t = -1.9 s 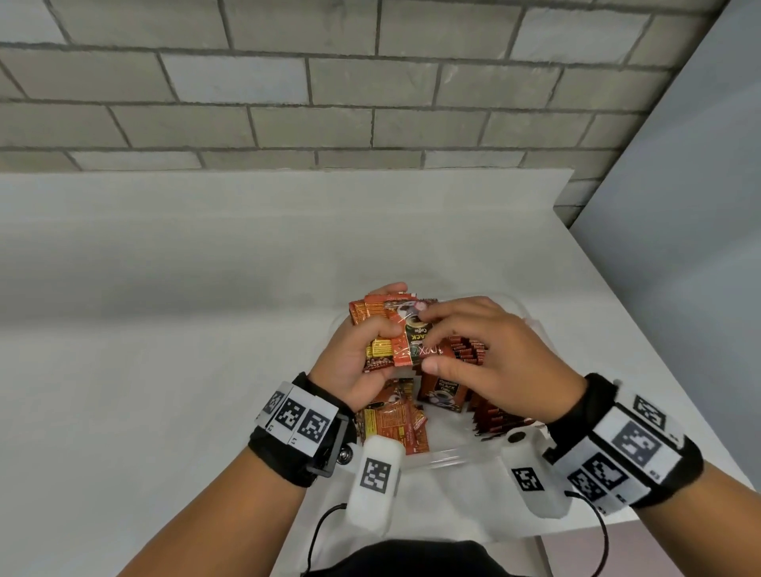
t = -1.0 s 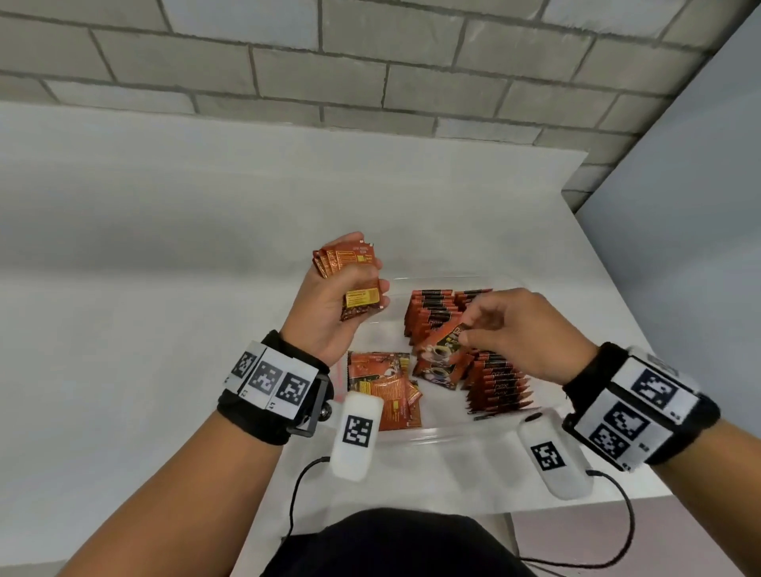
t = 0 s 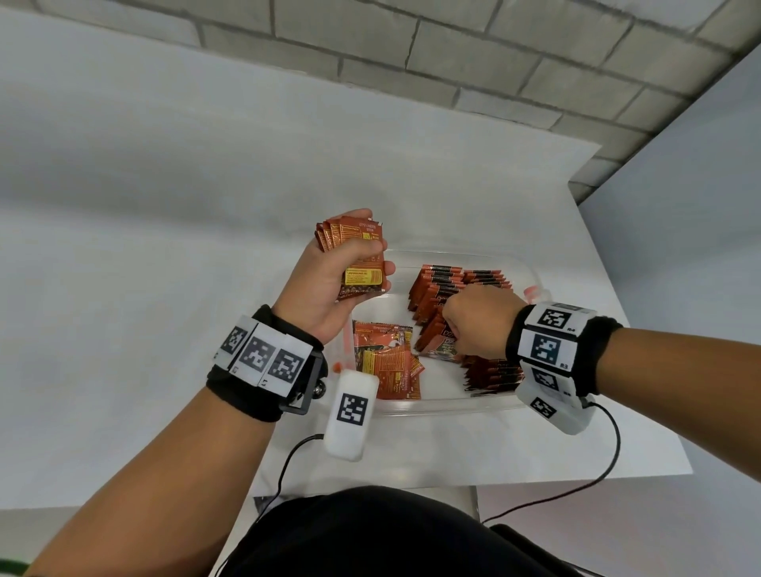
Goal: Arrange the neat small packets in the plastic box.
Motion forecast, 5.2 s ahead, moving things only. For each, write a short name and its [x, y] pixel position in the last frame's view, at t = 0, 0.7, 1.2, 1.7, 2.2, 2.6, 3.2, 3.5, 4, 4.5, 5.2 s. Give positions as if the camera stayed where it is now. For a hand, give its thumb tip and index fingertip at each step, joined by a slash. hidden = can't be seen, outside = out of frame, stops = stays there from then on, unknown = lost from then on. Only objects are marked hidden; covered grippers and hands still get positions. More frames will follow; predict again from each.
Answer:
stack of orange coffee packets: [357, 255] [365, 266] [350, 270] [352, 270] [357, 268] [415, 285] [403, 257] [389, 248] [379, 255] [361, 266] [364, 269]
orange and black coffee packet: [436, 337] [450, 341] [444, 343] [438, 344] [432, 346] [453, 345] [453, 345] [453, 345] [453, 345] hidden hidden
orange and black coffee packet: hidden hidden hidden hidden hidden [435, 291] [451, 285] [442, 274] [459, 280] [438, 343] [440, 343]
left hand: [381, 244]/[380, 213] [377, 254]/[381, 223] [360, 262]/[365, 231] [363, 260]/[368, 230] [373, 257]/[377, 228] [447, 287]/[455, 249] [439, 262]/[451, 242] [433, 263]/[418, 221] [414, 249]/[405, 223] [388, 252]/[383, 230] [391, 254]/[387, 235]
right hand: [465, 335]/[469, 336] [442, 305]/[451, 310] [423, 361]/[417, 371] [423, 360]/[410, 362] [446, 338]/[440, 354] [448, 297]/[448, 251] [455, 312]/[467, 291] [459, 287]/[467, 270] [472, 285]/[469, 273] [451, 351]/[463, 346] [465, 335]/[474, 335]

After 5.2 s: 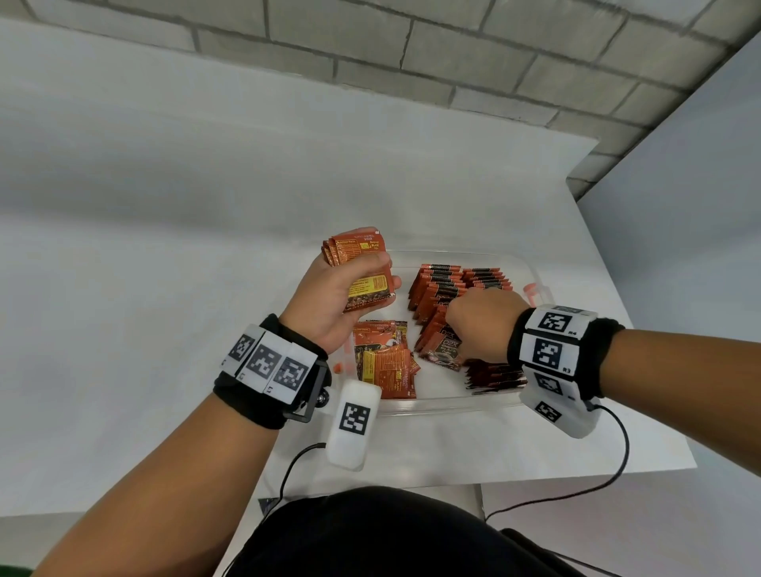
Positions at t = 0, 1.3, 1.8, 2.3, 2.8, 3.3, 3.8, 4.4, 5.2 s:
stack of orange coffee packets: [363, 269] [393, 296] [377, 280] [394, 272] [365, 269] [362, 275] [366, 276] [378, 282] [386, 280]
orange and black coffee packet: hidden [433, 295] [424, 285] [440, 254] [456, 311] [439, 348] [439, 345] [454, 352] [454, 352]
left hand: [388, 253]/[385, 235] [436, 263]/[448, 268] [422, 283]/[412, 239] [431, 260]/[432, 237] [387, 248]/[386, 241] [384, 254]/[384, 246] [388, 257]/[389, 246] [390, 267]/[401, 250] [429, 273]/[424, 240]
right hand: [465, 333]/[474, 333] [452, 276]/[456, 267] [441, 320]/[442, 312] [458, 248]/[452, 235] [464, 310]/[467, 299] [448, 346]/[459, 344] [463, 334]/[470, 339] [445, 303]/[462, 306] [442, 319]/[446, 295]

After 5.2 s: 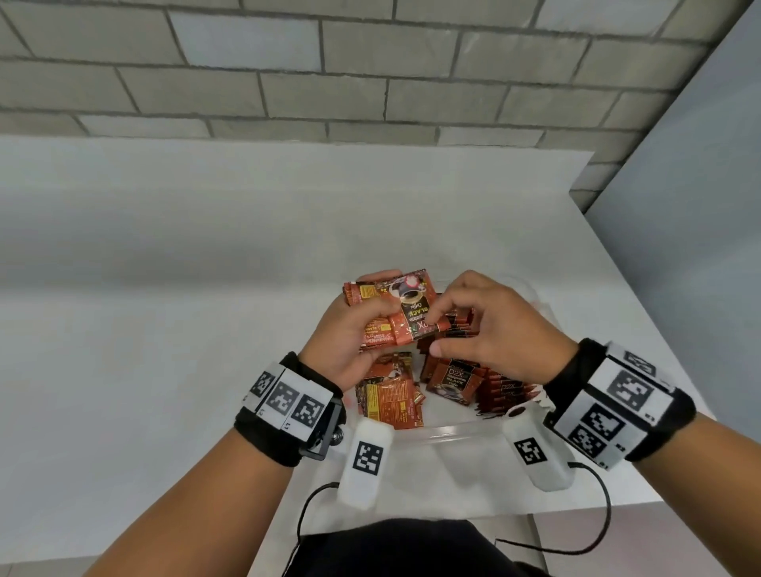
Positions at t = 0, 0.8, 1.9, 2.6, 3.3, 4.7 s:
stack of orange coffee packets: [371, 315] [367, 308] [361, 318] [369, 327] [382, 336] [394, 322]
orange and black coffee packet: [413, 306] [442, 306] [443, 378] [457, 385] stops
orange and black coffee packet: hidden hidden hidden hidden [429, 325] [437, 307]
left hand: [408, 305]/[406, 274] [387, 284]/[388, 267] [374, 295]/[382, 280] [372, 308]/[387, 288] [417, 297]/[429, 301] [429, 341]/[425, 292]
right hand: [427, 347]/[426, 325] [454, 301]/[452, 291] [468, 374]/[470, 373] [454, 357]/[466, 350] [446, 310]/[448, 296] [443, 295]/[441, 262]

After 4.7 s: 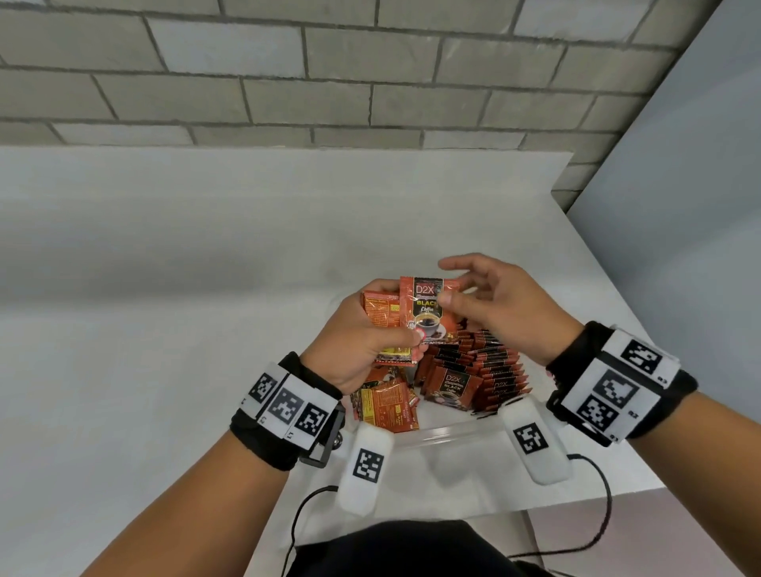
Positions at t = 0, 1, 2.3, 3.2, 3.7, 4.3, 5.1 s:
stack of orange coffee packets: [386, 325] [362, 330] [370, 330] [375, 327] [358, 336] stops
orange and black coffee packet: [429, 309] [444, 391] [455, 400] [455, 400] hidden hidden hidden
orange and black coffee packet: hidden hidden [413, 319] [438, 321] [443, 396] stops
left hand: [422, 343]/[417, 294] [381, 302]/[383, 294] [404, 316]/[400, 290] [394, 300]/[392, 285] [363, 305]/[368, 293] stops
right hand: [434, 297]/[431, 264] [462, 395]/[471, 390] [429, 355]/[423, 333] [452, 318]/[447, 305] [460, 395]/[458, 401] [460, 396]/[458, 395] [461, 387]/[463, 379]

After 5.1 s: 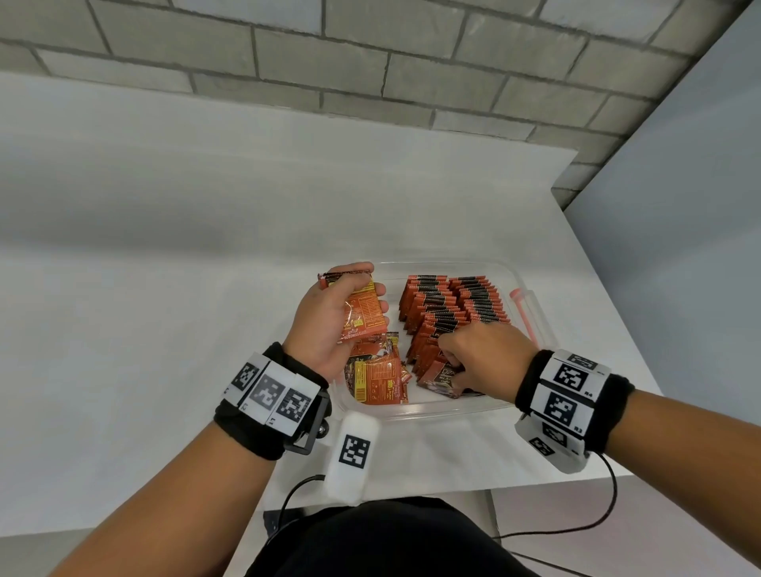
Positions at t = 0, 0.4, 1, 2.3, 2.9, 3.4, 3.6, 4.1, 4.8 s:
stack of orange coffee packets: [360, 307] [378, 309] [380, 299] [374, 302] [374, 308] [373, 309] [373, 308] [375, 307] hidden
orange and black coffee packet: hidden hidden [419, 286] [441, 373] [441, 375] [440, 374] [439, 372] [443, 373] [452, 378]
left hand: [369, 276]/[375, 266] [379, 284]/[387, 272] [396, 256]/[399, 263] [394, 280]/[398, 271] [395, 286]/[401, 275] [395, 284]/[402, 283] [395, 285]/[400, 279] [395, 285]/[399, 279] [423, 309]/[419, 301]
right hand: [454, 367]/[458, 359] [450, 307]/[460, 300] [440, 283]/[450, 284] [451, 363]/[462, 364] [460, 374]/[474, 377] [458, 374]/[477, 371] [459, 360]/[467, 367] [452, 377]/[470, 361] [447, 308]/[448, 295]

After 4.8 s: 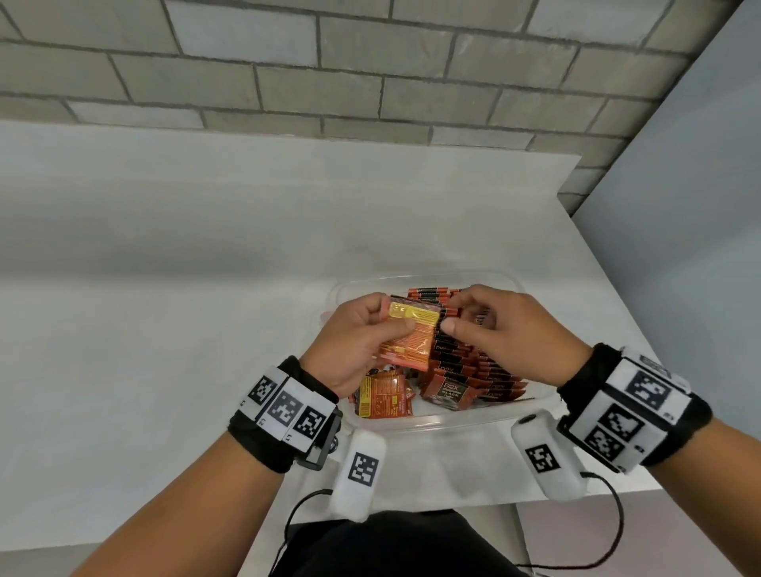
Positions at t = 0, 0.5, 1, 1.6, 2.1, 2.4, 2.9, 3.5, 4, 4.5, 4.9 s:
orange and black coffee packet: [409, 332] [412, 294] [464, 337] [445, 388] [451, 392] stops
left hand: [417, 323]/[415, 316] [403, 289]/[411, 286] [437, 286]/[440, 298] [435, 310]/[428, 327] [442, 320]/[451, 334] [442, 319]/[450, 344] [435, 315]/[446, 340] [435, 310]/[446, 340] [432, 303]/[441, 332] [424, 300]/[428, 327] [430, 306]/[434, 338]
right hand: [441, 321]/[443, 308] [431, 326]/[419, 309] [473, 318]/[459, 312] [464, 384]/[466, 392] [474, 377]/[481, 361] [460, 373]/[451, 351] [448, 370]/[447, 352] [445, 370]/[449, 346] [434, 362]/[441, 330] [515, 326]/[494, 323] [502, 356]/[488, 345]

